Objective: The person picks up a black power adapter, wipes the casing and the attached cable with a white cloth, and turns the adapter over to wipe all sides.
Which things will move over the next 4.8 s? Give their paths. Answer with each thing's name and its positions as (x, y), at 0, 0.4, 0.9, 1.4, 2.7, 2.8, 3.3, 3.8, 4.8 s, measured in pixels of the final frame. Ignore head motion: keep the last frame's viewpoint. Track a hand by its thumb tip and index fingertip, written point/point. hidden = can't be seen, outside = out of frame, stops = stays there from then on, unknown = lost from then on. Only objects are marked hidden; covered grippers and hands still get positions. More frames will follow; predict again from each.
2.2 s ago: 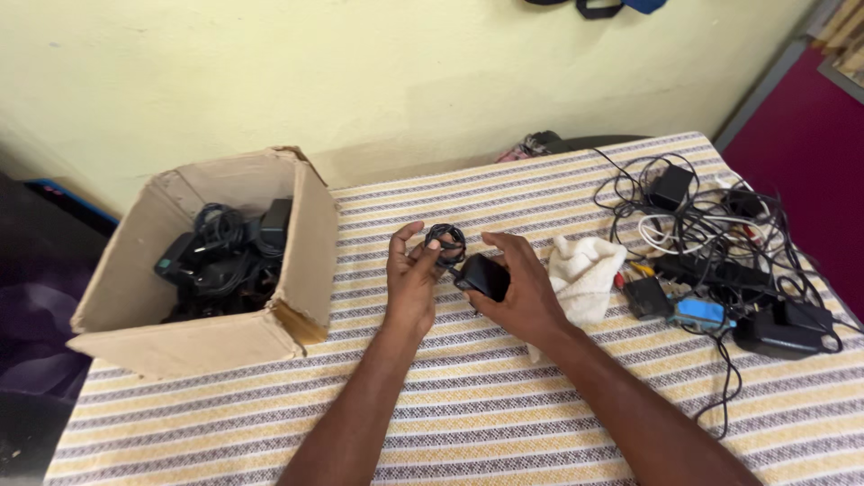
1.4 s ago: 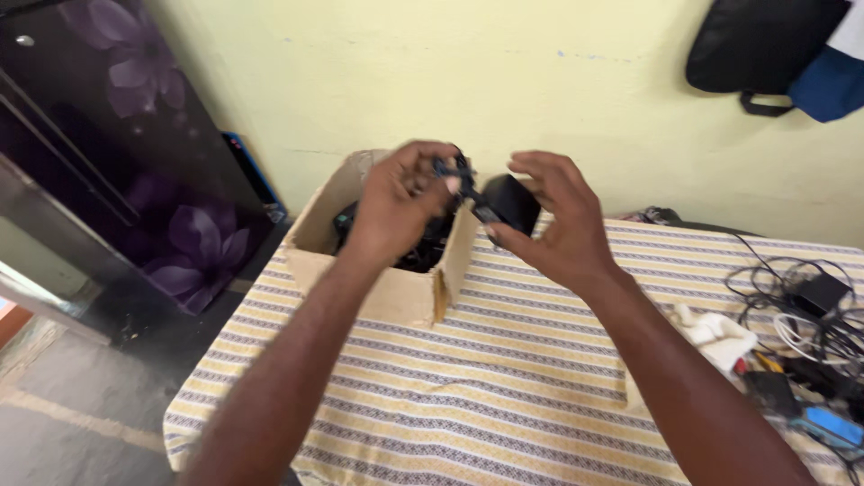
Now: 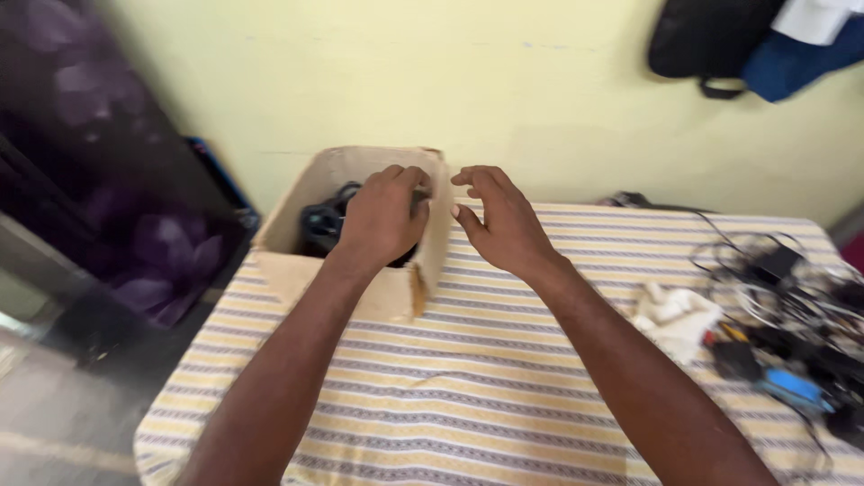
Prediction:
small black two-pin power adapter with long cable: (736, 359) (736, 359) (736, 359) (736, 359) (611, 284) (616, 289) (401, 220) (436, 250) (413, 229)
white cloth: (675, 321) (675, 321) (675, 321) (474, 308) (509, 297) (508, 296) (491, 313) (491, 313) (503, 301)
left hand: (423, 206)/(424, 185) (484, 236)/(482, 204) (459, 290)/(461, 254) (468, 306)/(475, 296) (509, 298)/(503, 264) (504, 297)/(499, 262) (436, 246)/(441, 244) (454, 255)/(439, 230) (394, 222)/(416, 205)
right hand: (455, 209)/(455, 180) (502, 233)/(504, 199) (470, 289)/(467, 250) (491, 281)/(475, 249) (638, 222)/(640, 206) (633, 203)/(633, 192) (448, 189)/(447, 181) (462, 212)/(465, 203) (494, 334)/(473, 319)

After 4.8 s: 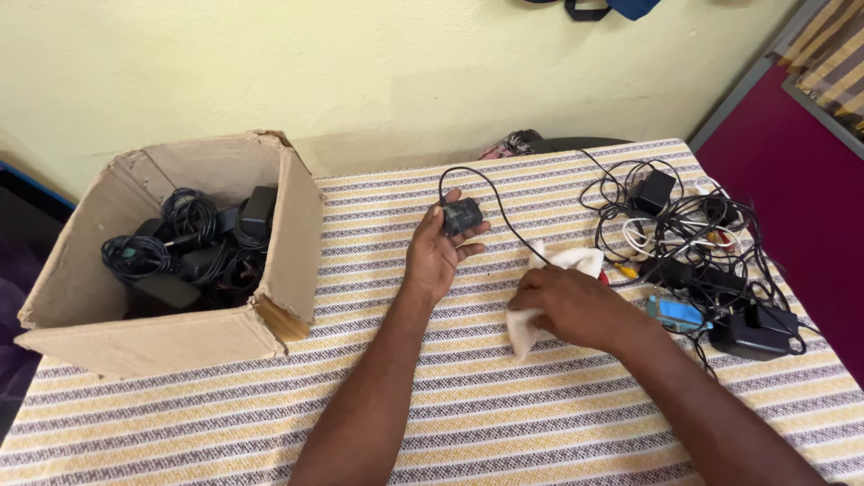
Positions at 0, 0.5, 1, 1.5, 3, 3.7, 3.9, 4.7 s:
small black two-pin power adapter with long cable: (462, 216) (442, 216) (435, 210) (465, 219) (491, 235) (496, 232) (499, 236) (499, 241)
white cloth: (543, 297) (555, 280) (584, 267) (524, 270) (516, 287) (519, 284) (526, 288) (526, 286)
left hand: (437, 207)/(459, 192) (419, 210)/(438, 195) (411, 205)/(431, 188) (440, 212)/(463, 197) (497, 256)/(489, 211) (482, 232)/(500, 228) (494, 242)/(495, 220) (485, 236)/(493, 225)
right hand: (532, 329)/(511, 312) (504, 293)/(521, 285) (491, 284)/(502, 213) (515, 254)/(514, 236) (505, 250)/(500, 232) (516, 239)/(511, 223) (526, 231)/(520, 224) (528, 229)/(522, 225)

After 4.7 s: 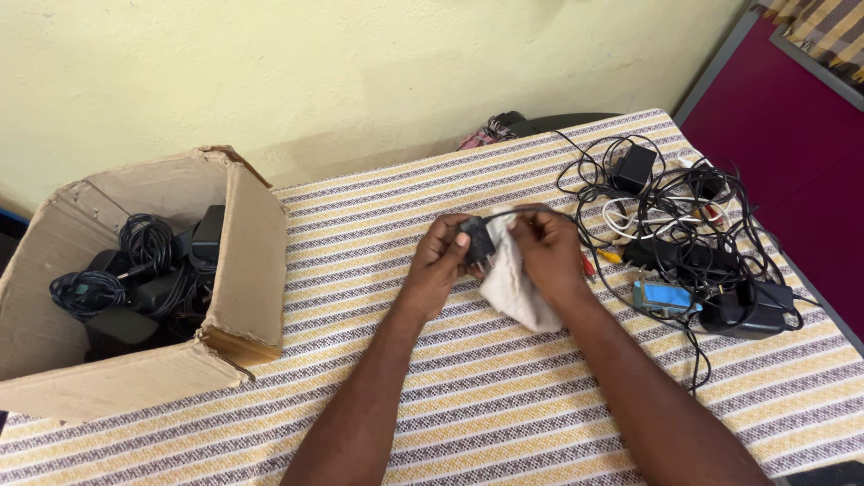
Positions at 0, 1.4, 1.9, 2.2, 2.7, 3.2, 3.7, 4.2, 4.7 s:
small black two-pin power adapter with long cable: (475, 240) (469, 232) (471, 231) (484, 233) (485, 231) (473, 223) (475, 230) (487, 227) (466, 211)
white cloth: (513, 283) (499, 290) (497, 290) (509, 288) (506, 285) (500, 289) (498, 291) (508, 291) (497, 291)
left hand: (466, 235)/(475, 223) (469, 243)/(469, 210) (471, 239)/(470, 207) (492, 259)/(484, 203) (489, 259)/(478, 203) (482, 247)/(466, 200) (484, 254)/(470, 206) (478, 250)/(473, 202) (461, 229)/(452, 207)
right hand: (512, 225)/(506, 221) (495, 245)/(486, 233) (486, 246)/(477, 229) (510, 228)/(506, 213) (507, 230)/(499, 215) (495, 243)/(481, 226) (491, 248)/(479, 236) (499, 239)/(487, 227) (493, 246)/(483, 235)

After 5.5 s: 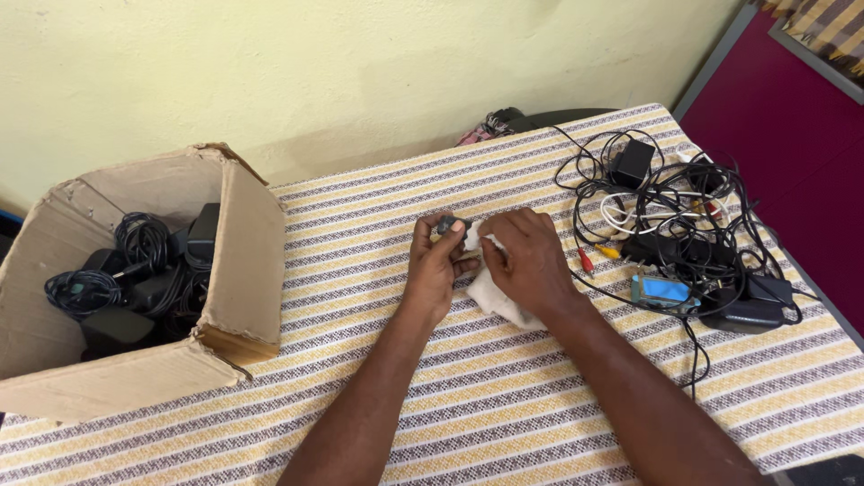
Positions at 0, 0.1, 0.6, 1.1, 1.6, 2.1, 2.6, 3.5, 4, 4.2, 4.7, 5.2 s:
small black two-pin power adapter with long cable: (451, 227) (455, 227) (454, 228) (459, 227) (457, 226) (469, 225) (463, 227) (466, 228) (465, 223) (467, 225) (481, 241) (472, 226)
white cloth: (493, 286) (494, 287) (493, 287) (496, 287) (502, 287) (509, 287) (511, 285) (512, 286) (509, 289) (509, 289) (514, 286) (502, 286)
left hand: (461, 224)/(452, 218) (460, 228)/(451, 215) (459, 221)/(465, 228) (455, 222)/(452, 216) (456, 228)/(450, 202) (468, 238)/(461, 203) (457, 227)/(456, 207) (458, 230)/(462, 206) (460, 232)/(455, 199) (464, 234)/(456, 203) (483, 254)/(478, 227) (480, 242)/(467, 217)
right hand: (488, 244)/(483, 232) (490, 243)/(483, 226) (488, 237)/(490, 226) (494, 237)/(487, 230) (495, 231)/(490, 217) (500, 230)/(497, 240) (503, 226)/(499, 217) (499, 235)/(492, 229) (493, 236)/(490, 237) (490, 237)/(489, 243) (508, 231)/(501, 229) (503, 225)/(493, 226)

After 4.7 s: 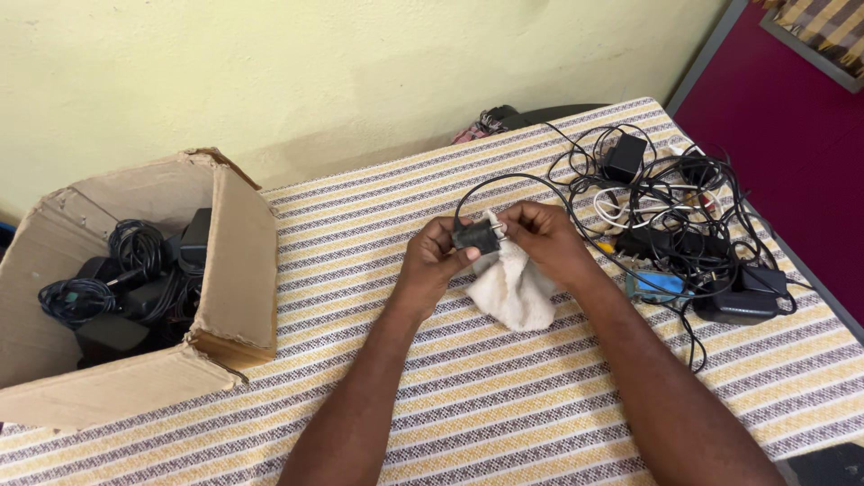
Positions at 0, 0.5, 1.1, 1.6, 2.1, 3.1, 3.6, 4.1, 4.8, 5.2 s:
small black two-pin power adapter with long cable: (475, 239) (466, 224) (464, 224) (465, 232) (472, 240) (466, 208) (477, 220) (466, 223) (476, 233) (473, 234)
white cloth: (510, 283) (498, 283) (495, 283) (495, 285) (502, 286) (484, 285) (498, 284) stops
left hand: (478, 252)/(472, 225) (474, 239)/(460, 215) (471, 235)/(457, 214) (474, 244)/(463, 224) (483, 251)/(477, 219) (447, 223)/(452, 215) (468, 230)/(474, 217) (461, 232)/(464, 216) (473, 237)/(471, 215) (474, 242)/(468, 212)
right hand: (503, 228)/(495, 226) (497, 222)/(487, 224) (494, 225)/(487, 228) (490, 227)/(491, 223) (496, 219)/(498, 214) (472, 246)/(465, 237) (499, 224)/(495, 215) stops

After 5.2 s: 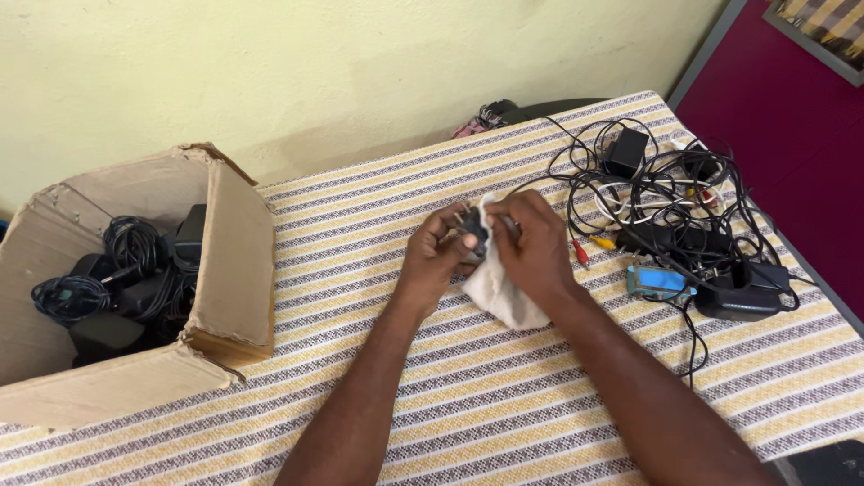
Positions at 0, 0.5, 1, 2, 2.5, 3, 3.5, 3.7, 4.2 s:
small black two-pin power adapter with long cable: (474, 231) (450, 220) (458, 219) (465, 221) (463, 227) (456, 224) (451, 225) (448, 222) (463, 227)
left hand: (474, 238)/(468, 208) (442, 217)/(455, 218) (443, 216)/(450, 211) (457, 224)/(480, 220) (463, 230)/(473, 212) (438, 214)/(451, 195) (454, 219)/(451, 198) (452, 219)/(445, 197) (471, 228)/(465, 205)
right hand: (496, 220)/(491, 210) (476, 237)/(468, 226) (480, 229)/(480, 223) (475, 233)/(474, 219) (481, 232)/(474, 214) (501, 223)/(493, 212) (477, 238)/(471, 207) (479, 247)/(471, 206) (495, 229)/(486, 200)

